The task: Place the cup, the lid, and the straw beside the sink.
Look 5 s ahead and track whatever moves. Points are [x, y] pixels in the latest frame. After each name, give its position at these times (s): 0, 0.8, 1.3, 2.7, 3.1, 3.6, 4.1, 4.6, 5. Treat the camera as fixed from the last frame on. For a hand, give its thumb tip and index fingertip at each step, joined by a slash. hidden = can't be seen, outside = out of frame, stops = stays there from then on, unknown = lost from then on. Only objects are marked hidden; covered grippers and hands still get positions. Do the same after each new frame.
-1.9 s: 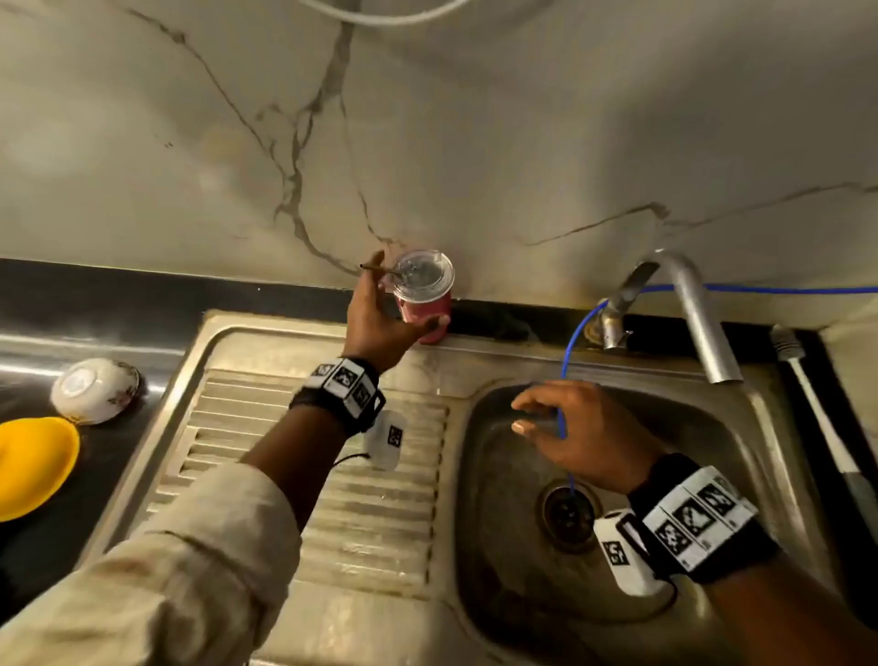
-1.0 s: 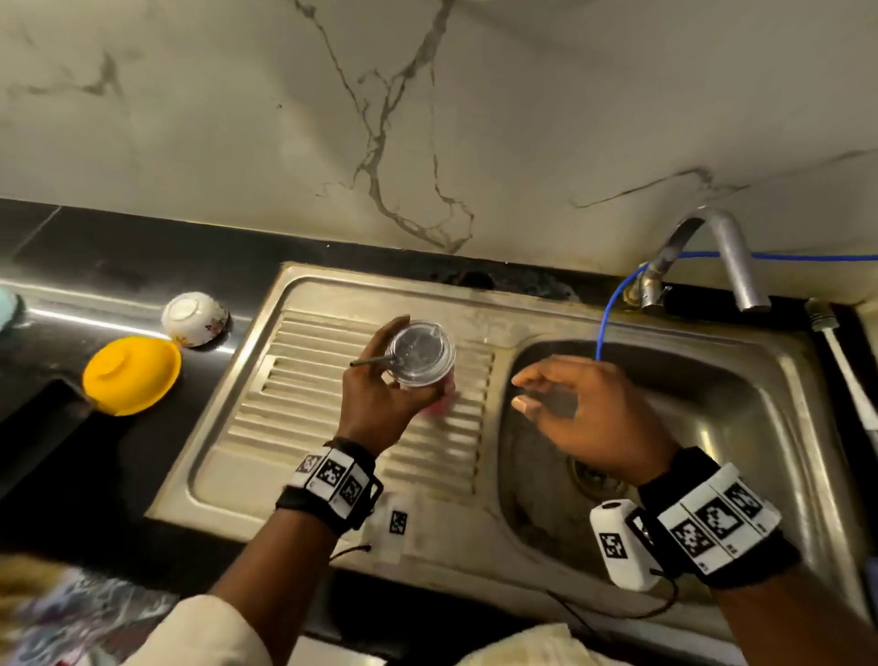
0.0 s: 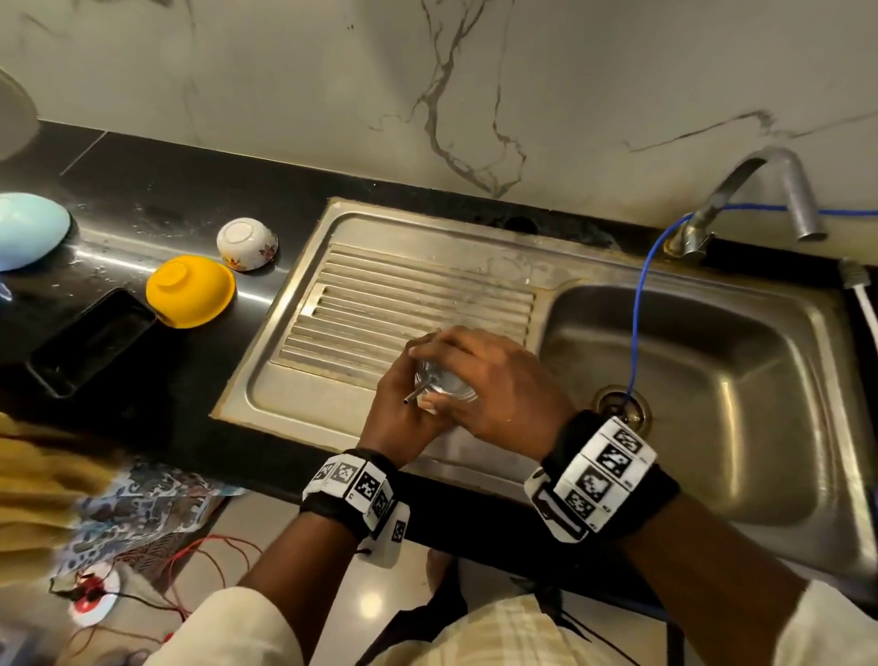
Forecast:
pink steel tumbler cup: [442, 393] [455, 383] [455, 382] [445, 379] [444, 379] [449, 373] [459, 373] stops
clear round plastic lid: [444, 380] [457, 363] [456, 364] [443, 370] [443, 371] [449, 365] [464, 302] [480, 283] [458, 317]
bent metal straw: [416, 393] [523, 242] [524, 340] [499, 359] stops
left hand: [470, 404]/[442, 344] [477, 409]/[437, 336] [473, 413]/[438, 340] [459, 389]/[452, 355] [464, 392]/[456, 351] [479, 403]/[463, 353] [480, 401]/[459, 354] stops
right hand: [425, 399]/[416, 355] [559, 185]/[569, 157] [511, 285]/[517, 293] [408, 391]/[431, 335] [420, 399]/[433, 336] [431, 399]/[435, 333] [445, 334]/[434, 262] [458, 309]/[477, 258] [442, 344]/[455, 288]

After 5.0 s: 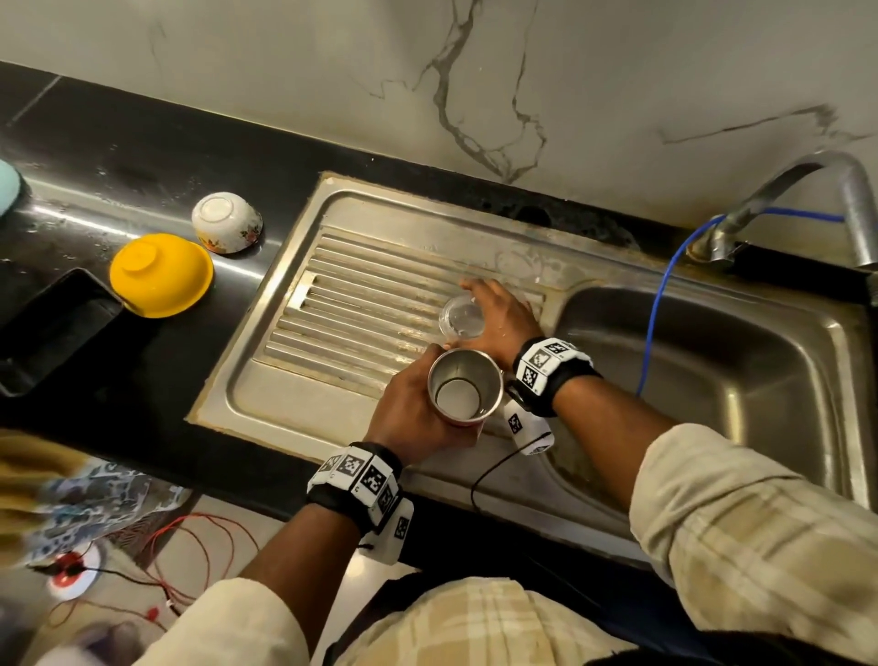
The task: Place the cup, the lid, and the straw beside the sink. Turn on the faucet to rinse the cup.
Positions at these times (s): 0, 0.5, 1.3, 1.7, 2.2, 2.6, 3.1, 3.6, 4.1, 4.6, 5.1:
pink steel tumbler cup: [464, 389] [466, 380] [714, 448] [806, 486] [812, 498] [827, 485] [830, 477] [834, 443] [825, 408] [778, 424] [798, 380]
left hand: [484, 424]/[461, 364] [488, 419]/[466, 360] [602, 459]/[594, 371] [555, 481]/[554, 373] [550, 491]/[551, 373] [555, 490]/[554, 370] [564, 484]/[564, 368] [563, 491]/[569, 382] [560, 487]/[570, 387] [561, 479]/[577, 388] [777, 259]/[747, 251]
right hand: [443, 348]/[460, 286] [507, 361]/[507, 320] [663, 489]/[726, 435] [763, 516]/[823, 484] [782, 521]/[835, 499] [793, 502]/[851, 491] [795, 490]/[849, 482] [808, 474]/[858, 442] [837, 461]/[853, 385] [735, 450]/[783, 413] [746, 410]/[804, 371]

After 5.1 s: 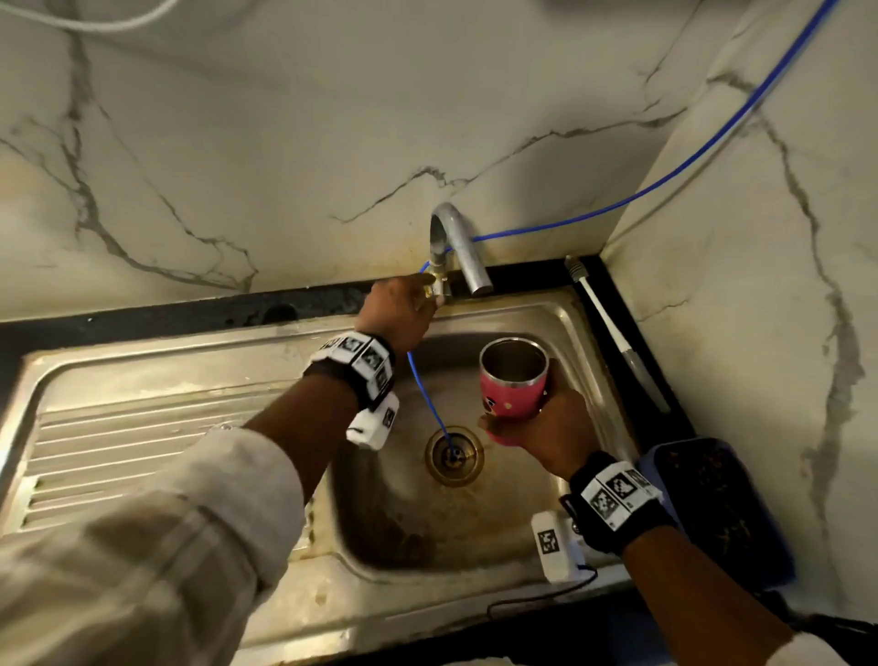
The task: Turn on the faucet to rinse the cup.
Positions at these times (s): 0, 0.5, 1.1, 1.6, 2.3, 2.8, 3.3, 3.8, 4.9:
pink steel tumbler cup: [513, 383] [513, 374] [496, 354] [471, 336] [480, 356] [466, 355] [475, 354] [477, 353] [479, 339]
left hand: [443, 297]/[434, 292] [432, 285]/[445, 287] [466, 316]/[465, 328] [487, 345]/[457, 315] [497, 334]/[473, 313] [458, 317]/[438, 313] [463, 352]/[451, 320] [472, 351]/[456, 324] [469, 337]/[456, 321]
right hand: [485, 429]/[518, 373] [483, 408]/[516, 357] [485, 335]/[504, 337] [497, 312]/[474, 352] [499, 339]/[468, 377] [492, 331]/[475, 339] [513, 325]/[480, 361] [515, 324]/[487, 356] [487, 313]/[493, 318]

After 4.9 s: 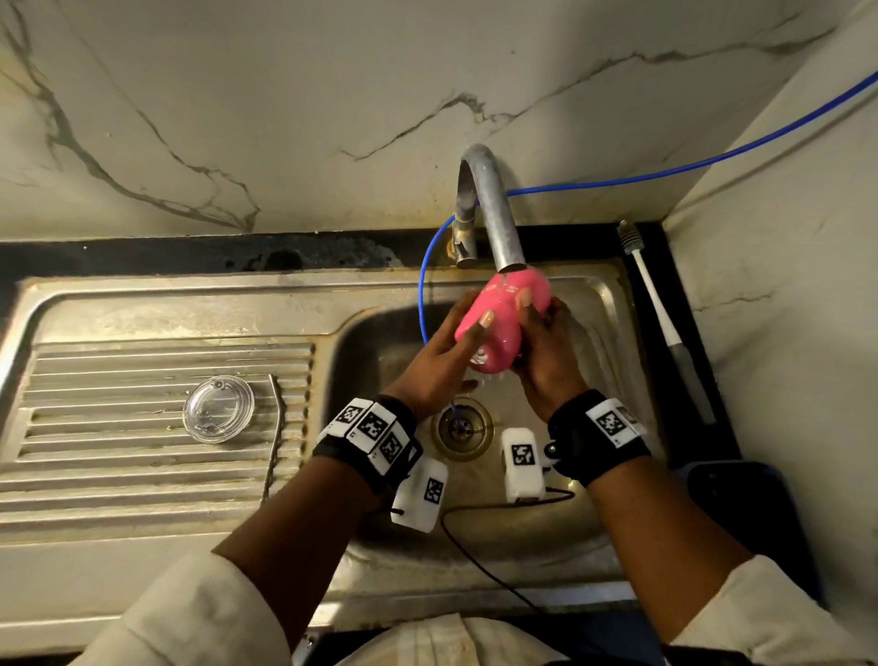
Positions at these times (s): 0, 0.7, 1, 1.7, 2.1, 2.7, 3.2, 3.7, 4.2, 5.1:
pink steel tumbler cup: [502, 319] [490, 326] [492, 331] [490, 326] [463, 323] [486, 337] [468, 341] [489, 363] stops
left hand: [490, 318]/[478, 293] [465, 314]/[461, 308] [500, 352]/[471, 291] [477, 327]/[449, 285] [445, 333]/[420, 296] [470, 393]/[461, 314] [490, 406]/[456, 329] [490, 413]/[479, 353] [486, 385]/[476, 339] [510, 402]/[487, 349]
right hand: [516, 291]/[523, 293] [525, 299]/[528, 285] [537, 305]/[502, 322] [526, 301]/[517, 299] [465, 360]/[499, 295] [476, 363]/[508, 295] [451, 363]/[488, 294] [469, 366]/[502, 308] [474, 354]/[514, 293] [461, 370]/[506, 303]

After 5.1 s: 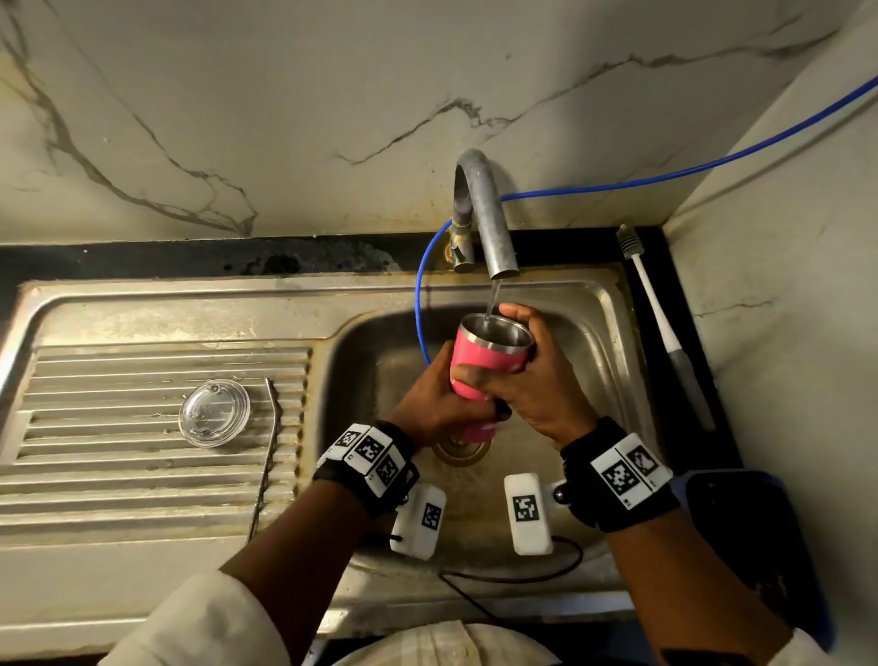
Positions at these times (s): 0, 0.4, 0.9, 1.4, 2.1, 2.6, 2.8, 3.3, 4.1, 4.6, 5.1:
pink steel tumbler cup: [487, 364] [501, 351] [480, 350] [479, 347] [465, 340] [486, 329] [483, 327] [456, 328] [467, 360] [481, 328] [490, 344]
left hand: [505, 409]/[483, 354] [507, 415]/[469, 360] [483, 407]/[457, 334] [453, 420]/[426, 374] [481, 362]/[455, 305] [470, 380]/[450, 345] [443, 338]/[441, 330] [438, 332]/[423, 318] [468, 415]/[430, 370] [445, 371]/[415, 346] [437, 305]/[438, 270]
right hand: [455, 376]/[501, 308] [461, 363]/[530, 300] [450, 388]/[492, 315] [454, 378]/[486, 306] [492, 321]/[438, 358] [451, 358]/[497, 292] [455, 367]/[498, 288] [456, 367]/[490, 291] [454, 352]/[496, 318] [454, 350]/[498, 294] [465, 379]/[497, 313]

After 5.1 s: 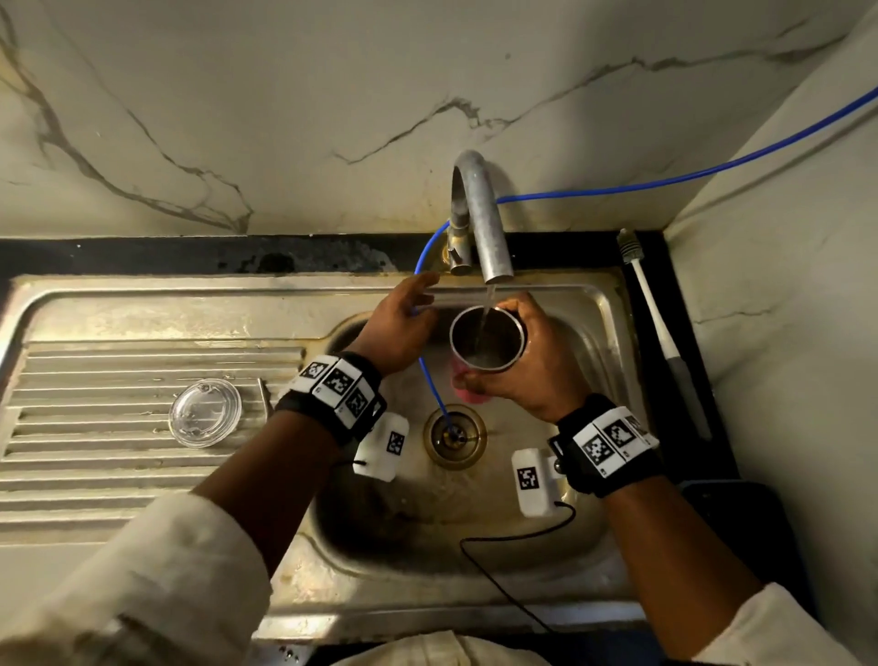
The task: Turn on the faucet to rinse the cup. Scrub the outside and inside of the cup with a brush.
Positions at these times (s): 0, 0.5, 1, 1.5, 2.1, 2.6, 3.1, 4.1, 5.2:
pink steel tumbler cup: [484, 349] [502, 342] [497, 376] [481, 440] [495, 420] [486, 427] [473, 412] [400, 409] [379, 377]
white and grey bottle brush: [665, 335] [665, 335] [665, 335] [665, 335] [665, 335] [654, 311] [656, 333] [509, 435] [473, 441]
left hand: [432, 308]/[434, 272] [456, 313]/[454, 256] [452, 375]/[476, 338] [509, 436]/[479, 394] [510, 433]/[465, 374] [513, 447]/[476, 383] [501, 433]/[468, 362] [386, 372]/[405, 376] [348, 350]/[371, 347]
right hand: [458, 383]/[492, 317] [473, 376]/[510, 311] [474, 389]/[503, 327] [498, 375]/[470, 413] [530, 381]/[501, 394] [631, 337]/[649, 339] [653, 369]/[682, 363] [535, 512]/[522, 483] [500, 517]/[482, 459]

